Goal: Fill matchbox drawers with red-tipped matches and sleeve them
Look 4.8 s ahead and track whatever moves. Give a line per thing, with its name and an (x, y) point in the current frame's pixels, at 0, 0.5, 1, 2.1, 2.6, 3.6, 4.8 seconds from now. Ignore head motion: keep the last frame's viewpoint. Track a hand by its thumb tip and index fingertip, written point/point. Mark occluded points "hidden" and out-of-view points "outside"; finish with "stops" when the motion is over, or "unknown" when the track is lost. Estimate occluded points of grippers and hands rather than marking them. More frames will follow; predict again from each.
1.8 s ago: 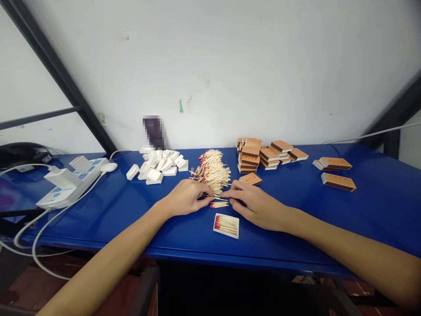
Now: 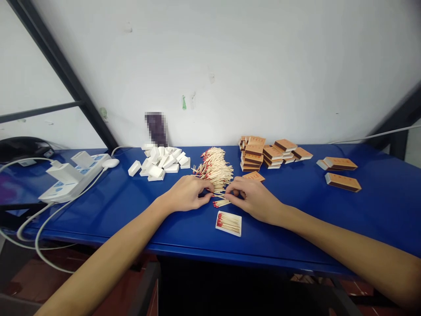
right hand: (226, 195)/(228, 199) (226, 195)/(229, 200) (226, 195)/(226, 201) (227, 196)/(219, 195) (228, 197)/(219, 196) (229, 196)/(222, 195) (235, 196)/(226, 199)

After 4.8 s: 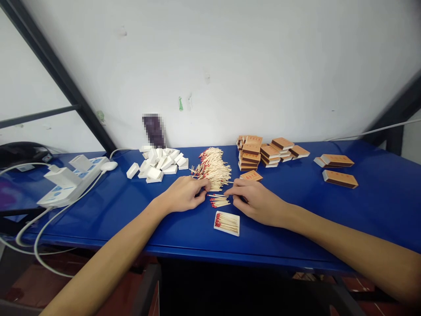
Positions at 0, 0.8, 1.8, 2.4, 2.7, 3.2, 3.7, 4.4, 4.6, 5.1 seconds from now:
small bunch of red-tipped matches: (220, 201) (219, 200) (219, 199) (220, 199) (220, 198) (221, 199) (222, 199) (224, 203) (225, 214) (227, 218)
left hand: (203, 193)/(207, 195) (216, 204)/(215, 197) (214, 201)/(215, 201) (216, 201)/(217, 200) (216, 202)/(217, 201) (217, 202)/(217, 202) (219, 202)/(218, 202) (218, 209)/(218, 207) (217, 218)/(218, 217) (223, 230)/(220, 216)
right hand: (233, 196)/(224, 199) (226, 204)/(222, 199) (225, 200)/(225, 200) (225, 200)/(222, 202) (226, 199)/(223, 201) (226, 200)/(223, 200) (228, 200)/(222, 201) (229, 206)/(225, 206) (231, 217)/(226, 217) (235, 220)/(229, 222)

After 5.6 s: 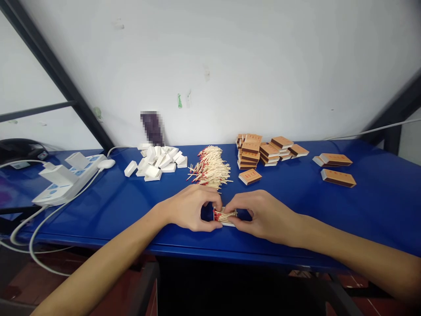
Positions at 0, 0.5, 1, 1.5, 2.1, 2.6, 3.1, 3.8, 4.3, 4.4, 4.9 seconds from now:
white matchbox drawer: (225, 218) (225, 215) (224, 214) (223, 209) (224, 215) stops
left hand: (221, 227)/(219, 215) (221, 226)/(215, 211) (220, 224)/(217, 215) (220, 223)/(218, 209) (216, 204)/(213, 200) (203, 191)/(207, 193) (205, 193)/(210, 193) (206, 196)/(212, 195) (209, 197)/(210, 198) (209, 197)/(211, 197) (209, 197)/(213, 193)
right hand: (230, 217)/(225, 218) (231, 215)/(230, 220) (231, 218)/(226, 222) (236, 206)/(228, 208) (234, 195)/(227, 195) (230, 197)/(215, 190) (231, 195)/(217, 193) stops

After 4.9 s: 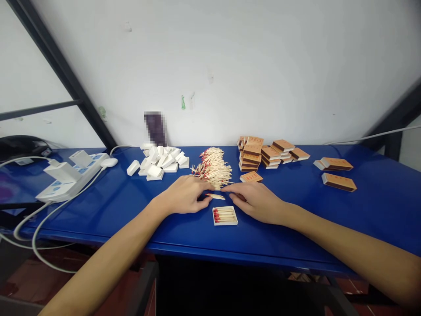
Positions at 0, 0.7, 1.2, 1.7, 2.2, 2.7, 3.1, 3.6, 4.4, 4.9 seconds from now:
left hand: (210, 198)/(215, 193) (201, 195)/(212, 194) (206, 195)/(210, 196) (202, 192)/(209, 193) (201, 190)/(207, 189) (203, 190)/(210, 189) (204, 193)/(208, 192) (205, 193)/(209, 192) (201, 194)/(210, 191) (201, 195)/(210, 193)

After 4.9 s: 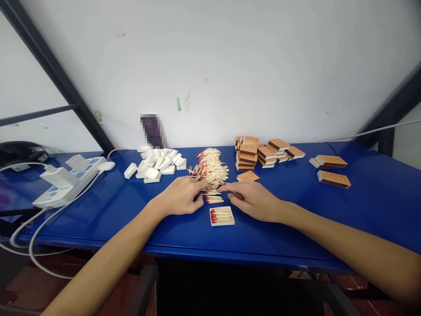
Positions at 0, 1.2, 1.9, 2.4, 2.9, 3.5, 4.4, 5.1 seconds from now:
left hand: (199, 196)/(207, 193) (201, 195)/(205, 195) (199, 193)/(204, 194) (199, 192)/(204, 194) (201, 191)/(205, 193) (202, 188)/(206, 190) (203, 193)/(215, 194) (200, 195)/(211, 195)

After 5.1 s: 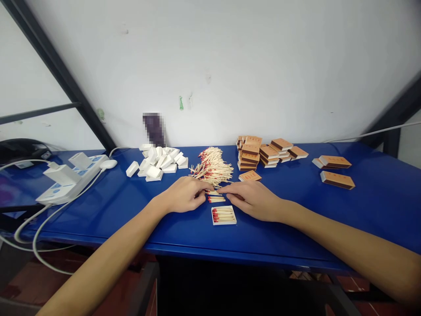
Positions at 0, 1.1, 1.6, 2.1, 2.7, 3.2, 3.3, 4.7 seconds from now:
small bunch of red-tipped matches: (216, 198) (216, 198) (216, 197) (216, 196) (217, 195) (218, 195) (218, 196) (222, 211)
left hand: (202, 194)/(213, 194) (199, 194)/(209, 193) (204, 195)/(210, 194) (211, 202)/(211, 195) (211, 197)/(212, 197) (214, 197)/(214, 198) stops
right hand: (229, 194)/(215, 192) (230, 194)/(218, 193) (229, 194)/(218, 193) (223, 198)/(219, 193) (223, 196)/(223, 198) (223, 196)/(223, 198) (223, 196)/(223, 197) (232, 214)/(233, 216)

